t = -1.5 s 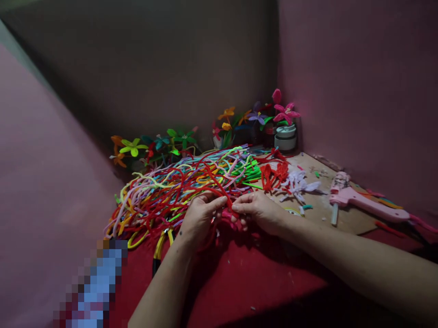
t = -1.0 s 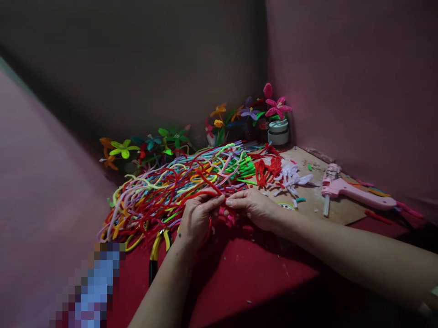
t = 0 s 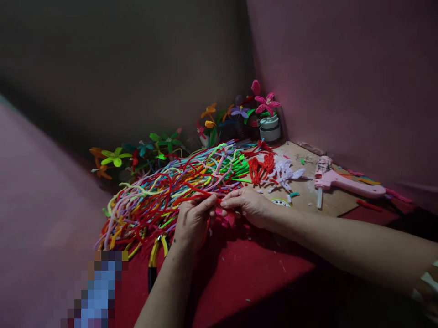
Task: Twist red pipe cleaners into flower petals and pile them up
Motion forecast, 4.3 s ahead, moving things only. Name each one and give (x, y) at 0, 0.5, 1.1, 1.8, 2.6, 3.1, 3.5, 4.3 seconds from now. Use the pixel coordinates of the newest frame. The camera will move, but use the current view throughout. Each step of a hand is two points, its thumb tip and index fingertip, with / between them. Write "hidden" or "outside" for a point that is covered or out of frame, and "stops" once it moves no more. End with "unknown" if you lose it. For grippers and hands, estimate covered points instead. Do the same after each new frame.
red pipe cleaner: (216, 197) (219, 195) (219, 195) (227, 208) (216, 202) (220, 202) (215, 201) (218, 196)
left hand: (217, 196)/(218, 201) (219, 198)/(220, 206) (218, 199)/(220, 207) (220, 210)/(223, 207) (213, 206)/(213, 201) (221, 211)/(216, 219) (216, 205)/(215, 208) (210, 204)/(211, 209)
right hand: (222, 205)/(223, 209) (223, 202)/(226, 206) (222, 202)/(222, 206) (227, 209)/(228, 210) (225, 202)/(225, 208) (227, 214)/(228, 222) (223, 205)/(224, 213) (227, 197)/(226, 201)

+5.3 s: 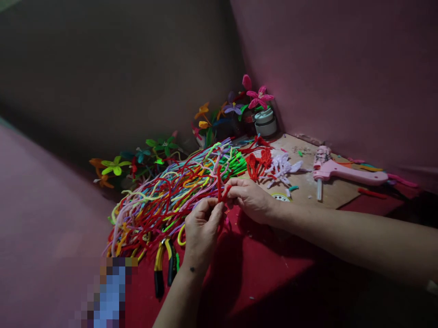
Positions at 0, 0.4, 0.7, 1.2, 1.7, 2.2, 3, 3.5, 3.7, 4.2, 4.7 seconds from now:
red pipe cleaner: (221, 196) (220, 196) (222, 197) (221, 204) (222, 205) (220, 210) (219, 210) (215, 214) (218, 216) (218, 195) (226, 189)
left hand: (224, 205)/(224, 207) (224, 202)/(225, 204) (225, 202)/(225, 208) (219, 206)/(221, 211) (220, 206)/(221, 213) (216, 206)/(217, 209) (210, 207)/(212, 215) (211, 205)/(212, 212) (212, 205)/(213, 211) (217, 201)/(217, 200) (229, 199)/(229, 198)
right hand: (230, 198)/(229, 196) (233, 198)/(230, 194) (234, 197)/(223, 192) (225, 205)/(224, 211) (227, 210)/(225, 216) (220, 214)/(220, 220) (221, 223)/(232, 226) (215, 207)/(221, 222) (214, 210)/(225, 222) (217, 200)/(219, 207) (222, 186)/(209, 191)

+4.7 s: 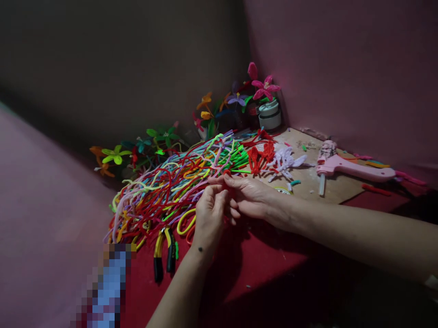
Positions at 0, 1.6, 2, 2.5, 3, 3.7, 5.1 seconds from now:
red pipe cleaner: (226, 180) (231, 184) (234, 183) (235, 183) (232, 187) (227, 194) (227, 196)
left hand: (229, 190)/(229, 190) (233, 197)/(231, 197) (234, 200)/(232, 200) (230, 202)/(221, 191) (209, 199)/(200, 184) (224, 206)/(228, 199) (229, 210)/(227, 217)

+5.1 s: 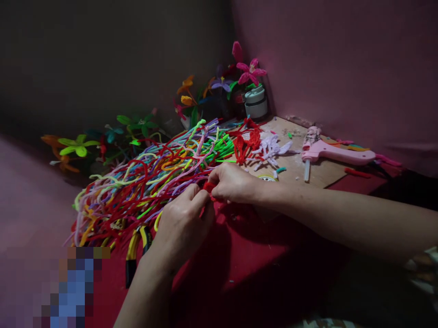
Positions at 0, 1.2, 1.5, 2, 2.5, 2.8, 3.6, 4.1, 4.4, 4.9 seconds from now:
red pipe cleaner: (208, 187) (210, 185) (203, 181) (203, 171) (207, 159) (207, 160) (211, 168) (212, 167) (210, 168) (212, 174)
pink pipe cleaner piece: (210, 207) (210, 207) (210, 207) (210, 207) (208, 182) hidden hidden hidden hidden hidden
left hand: (209, 202)/(208, 209) (213, 200)/(211, 203) (212, 194)/(196, 176) (202, 192)/(204, 189) (200, 186)/(200, 187) (196, 173)/(196, 172) (225, 190)/(225, 191) (214, 187)/(211, 180) (211, 178)/(211, 179) (212, 182)/(213, 182)
right hand: (218, 195)/(211, 197) (216, 195)/(212, 192) (210, 187)/(210, 183) (210, 172)/(211, 169) (212, 163)/(215, 159) (211, 164)/(214, 162) (214, 171)/(221, 166) (212, 171)/(218, 167) (211, 173)/(217, 170) (210, 165)/(213, 170)

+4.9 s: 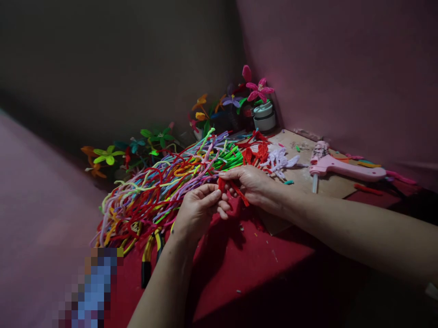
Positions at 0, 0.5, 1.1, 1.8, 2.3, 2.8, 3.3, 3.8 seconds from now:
red pipe cleaner: (223, 185) (206, 176) (206, 175) (206, 177) (208, 172) (208, 175) stops
left hand: (223, 193)/(223, 193) (205, 185)/(204, 185) (214, 188)/(216, 184) (214, 188)/(216, 193) (213, 187)/(216, 187) (216, 189)/(218, 184) stops
right hand: (221, 177)/(224, 182) (212, 194)/(218, 197) (213, 177)/(217, 179) (215, 182)/(219, 181) (213, 182)/(217, 187) (214, 181)/(216, 186) (220, 182)/(217, 189) (216, 182)/(215, 186)

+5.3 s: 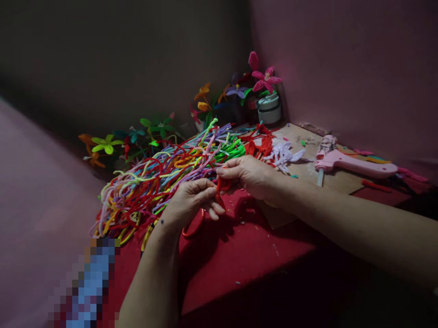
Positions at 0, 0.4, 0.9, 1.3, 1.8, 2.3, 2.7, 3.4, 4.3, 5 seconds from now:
red pipe cleaner: (222, 184) (225, 187) (223, 186) (225, 184) (219, 177) (223, 178) (217, 176) (219, 178) (214, 172) (224, 173)
left hand: (219, 190)/(217, 198) (216, 195)/(216, 200) (216, 189)/(219, 192) (217, 194)/(216, 195) (216, 182)/(214, 176) (226, 188)/(226, 191) (220, 186)/(219, 188) (223, 188)/(220, 193) (218, 184)/(220, 187) (220, 186)/(223, 184)
right hand: (215, 173)/(221, 180) (215, 173)/(223, 177) (215, 169)/(222, 175) (215, 170)/(221, 175) (213, 171)/(220, 180) (218, 167)/(224, 176) (218, 171)/(222, 175) (219, 173)/(219, 178) (219, 178)/(218, 179) (224, 180)/(219, 182)

